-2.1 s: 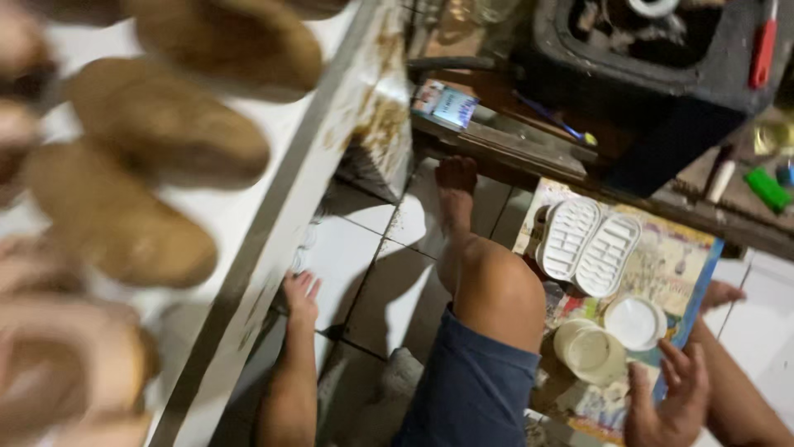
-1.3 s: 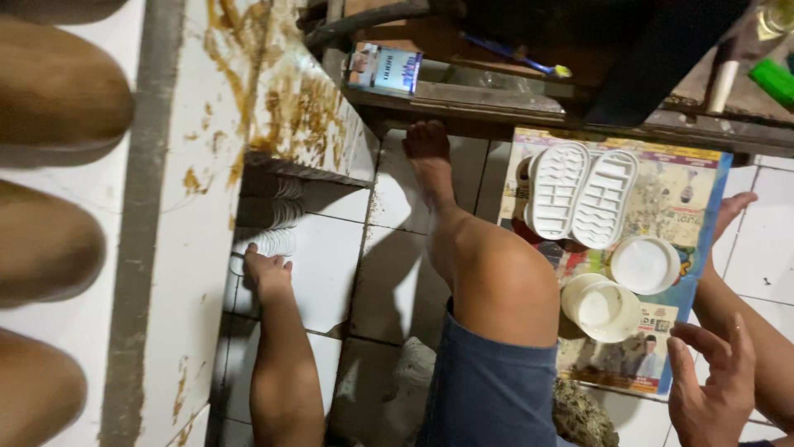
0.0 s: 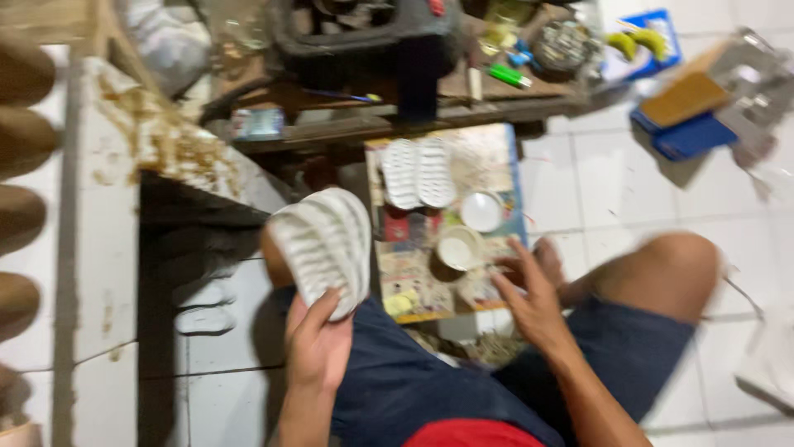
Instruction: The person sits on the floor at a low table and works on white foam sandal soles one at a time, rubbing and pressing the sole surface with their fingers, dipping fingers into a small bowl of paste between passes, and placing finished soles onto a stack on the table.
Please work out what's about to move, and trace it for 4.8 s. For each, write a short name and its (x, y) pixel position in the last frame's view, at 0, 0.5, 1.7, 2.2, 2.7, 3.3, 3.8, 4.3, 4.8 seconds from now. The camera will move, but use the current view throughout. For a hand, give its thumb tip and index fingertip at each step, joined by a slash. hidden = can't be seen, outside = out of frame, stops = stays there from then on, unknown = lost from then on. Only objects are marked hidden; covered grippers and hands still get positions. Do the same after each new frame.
white foam sandal sole: (310, 261) (403, 254) (478, 319) (514, 292) (445, 268) (428, 311) (493, 340) (500, 293) (487, 258)
left hand: (329, 298)/(327, 268) (406, 275)/(385, 257) (482, 333)/(484, 292) (514, 306)/(498, 261) (436, 273)/(420, 235) (434, 327)/(423, 270) (500, 360)/(494, 290) (508, 314)/(497, 254) (504, 281)/(482, 235)
right hand: (495, 279)/(510, 241) (465, 285)/(470, 247) (541, 387)/(505, 300) (558, 400)/(532, 320) (490, 304)/(471, 279) (482, 285)/(495, 275) (554, 408)/(512, 307) (537, 400)/(514, 325) (516, 376)/(511, 303)

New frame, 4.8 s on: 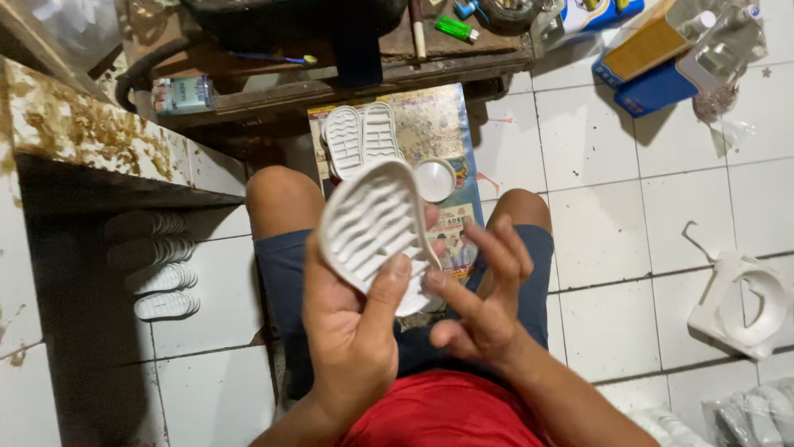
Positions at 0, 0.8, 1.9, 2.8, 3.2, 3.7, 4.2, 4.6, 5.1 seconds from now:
white foam sandal sole: (381, 237) (405, 264) (350, 236) (389, 305) (361, 264) (374, 182) (364, 204) (349, 201) (353, 118)
left hand: (398, 261)/(375, 212) (375, 247)/(399, 209) (314, 225)/(360, 201) (353, 298)/(382, 271) (322, 245)/(367, 227) (340, 163)/(343, 151) (346, 202)/(328, 185) (320, 210)/(319, 190) (309, 109)/(300, 99)
right hand: (427, 352)/(427, 278) (396, 322)/(419, 236) (374, 379)/(367, 294) (382, 355)/(377, 282) (397, 352)/(384, 293) (407, 162)/(414, 137) (410, 186)/(429, 155) (402, 193)/(416, 162) (387, 126)/(414, 99)

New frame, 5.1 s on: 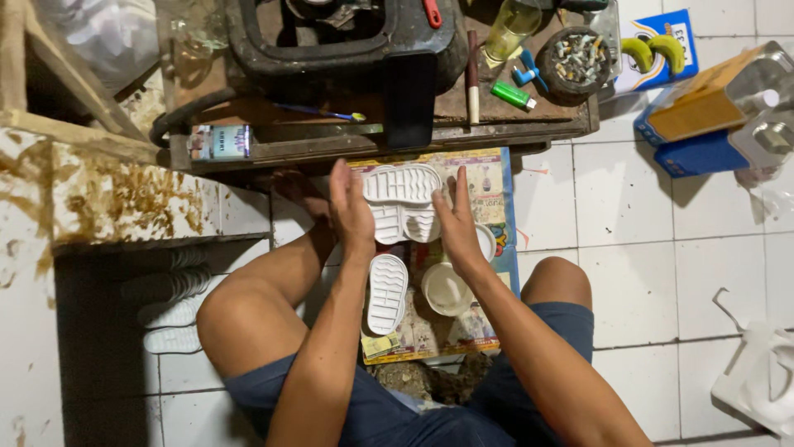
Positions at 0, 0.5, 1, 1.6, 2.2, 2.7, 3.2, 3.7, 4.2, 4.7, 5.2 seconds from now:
white foam sandal sole: (386, 294) (386, 294) (409, 314) outside outside outside outside outside outside outside (463, 437)
left hand: (353, 168)/(342, 152) (357, 190)/(333, 174) (398, 289)/(393, 266) (442, 418)/(416, 333) (450, 396)/(422, 319) (388, 370)/(369, 322) (415, 397)/(399, 336) (482, 446)/(474, 365) (465, 405)/(437, 341) (442, 414)/(382, 352) (415, 380)/(438, 330)
right hand: (433, 190)/(461, 160) (427, 221)/(458, 179) (441, 312)/(446, 281) (495, 428)/(480, 368) outside/(469, 387) (448, 346)/(448, 307) (470, 346)/(481, 333) outside/(496, 384) outside/(483, 390) outside/(465, 419) outside/(442, 386)

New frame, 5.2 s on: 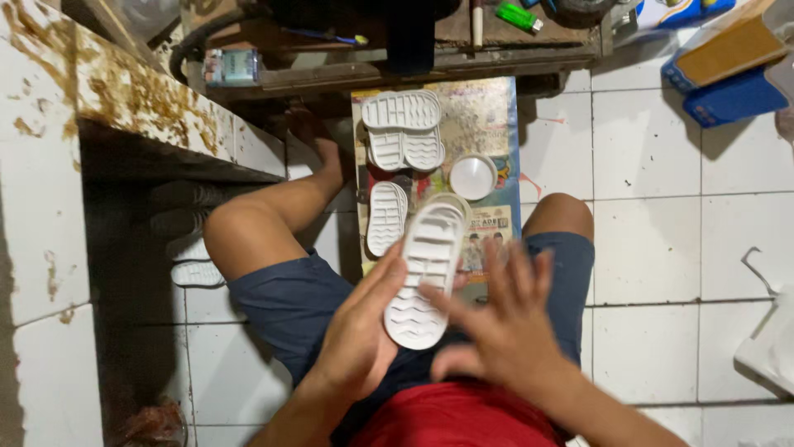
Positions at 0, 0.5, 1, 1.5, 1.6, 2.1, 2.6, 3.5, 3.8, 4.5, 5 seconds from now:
white foam sandal sole: (424, 276) (412, 267) (424, 277) (452, 324) (453, 330) (411, 198) (401, 139) (407, 149) stops
white foam sandal sole: (387, 217) (387, 217) (387, 217) (387, 217) (387, 217) (387, 217) (387, 217) (399, 240) (440, 293) (454, 238) (335, 260)
left hand: (397, 263)/(425, 230) (395, 256)/(418, 221) (392, 269)/(408, 225) (410, 300)/(427, 261) (397, 300)/(429, 264) (362, 192)/(363, 172) (379, 145)/(360, 130) (395, 262)/(404, 231) (439, 320)/(453, 275) (467, 273)/(458, 240) (335, 250)/(325, 215)
right hand: (426, 367)/(426, 280) (414, 367)/(411, 275) (435, 366)/(443, 279) (440, 363)/(430, 285) (458, 373)/(439, 304) (467, 196)/(465, 172) (439, 138)/(458, 111) (468, 263)/(475, 252) (494, 353)/(475, 268) (470, 348)/(482, 275) (440, 245)/(448, 211)

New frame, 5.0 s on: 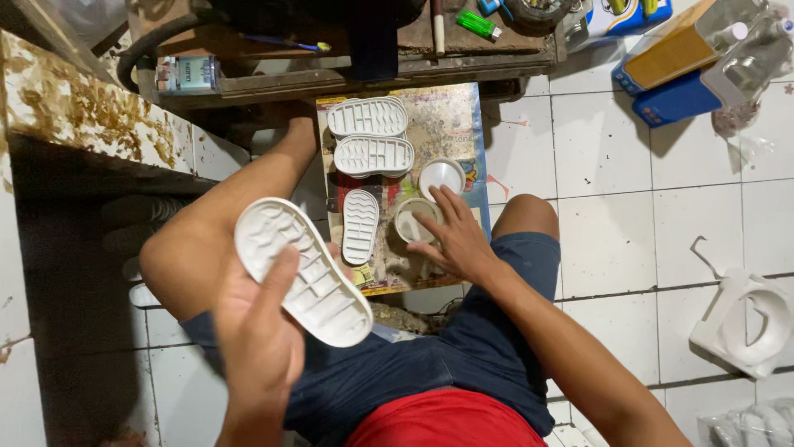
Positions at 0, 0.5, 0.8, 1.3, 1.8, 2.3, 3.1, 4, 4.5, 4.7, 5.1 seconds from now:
white foam sandal sole: (304, 272) (379, 310) (402, 316) (433, 283) (428, 258) (391, 244) (381, 250) (400, 302) (364, 255) (380, 228) (355, 135)
white foam sandal sole: (360, 226) (360, 226) (360, 226) (360, 226) (360, 226) (360, 226) (360, 226) (360, 226) (360, 226) (360, 226) (334, 201)
left hand: (304, 261)/(292, 226) (386, 327)/(381, 264) (409, 328)/(405, 259) (431, 304)/(429, 238) (425, 278)/(405, 206) (398, 275)/(383, 217) (355, 241)/(381, 210) (367, 300)/(384, 258) (324, 241)/(366, 220) (342, 230)/(376, 202) (368, 219)/(340, 200)
right hand: (412, 249)/(419, 215) (449, 311)/(441, 273) (469, 418)/(429, 315) (465, 350)/(452, 279) (465, 387)/(447, 308) (444, 393)/(418, 308) (369, 370)/(380, 267) (394, 345)/(385, 262) (379, 365)/(378, 292) (388, 286)/(421, 219) (357, 171)/(408, 117)

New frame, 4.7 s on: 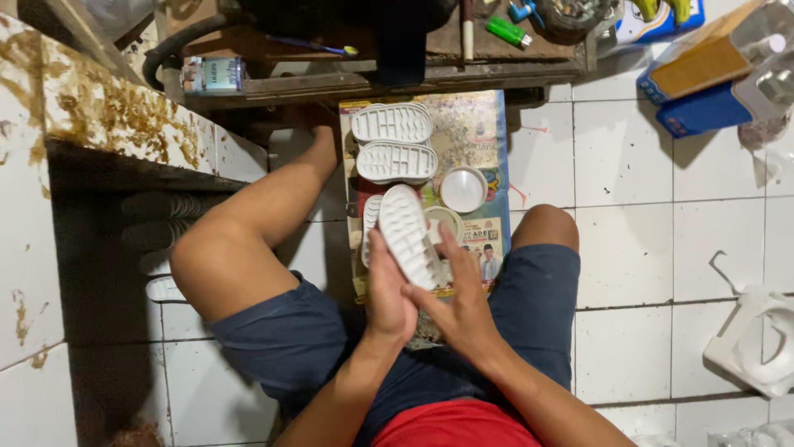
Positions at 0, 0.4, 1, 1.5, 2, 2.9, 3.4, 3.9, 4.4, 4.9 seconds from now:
white foam sandal sole: (408, 238) (382, 141) stops
white foam sandal sole: (372, 228) (372, 215) (370, 234) (426, 307) (473, 298) (390, 295) (482, 351) (502, 299) (452, 293) (427, 311)
left hand: (367, 237)/(400, 209) (388, 224)/(359, 203) (370, 239)/(377, 225) (421, 326)/(417, 268) (436, 302)/(428, 257) (379, 302)/(376, 260) (444, 350)/(447, 293) (433, 297)/(411, 239) (402, 294)/(363, 241) (379, 279)/(409, 252)
right hand: (410, 294)/(446, 228) (380, 176)/(434, 123) (435, 259)/(442, 227) (474, 336)/(463, 281) (451, 353)/(454, 277) (450, 276)/(463, 263) (498, 382)/(464, 283) (483, 398)/(459, 313) (468, 389)/(427, 313) (411, 382)/(409, 292)

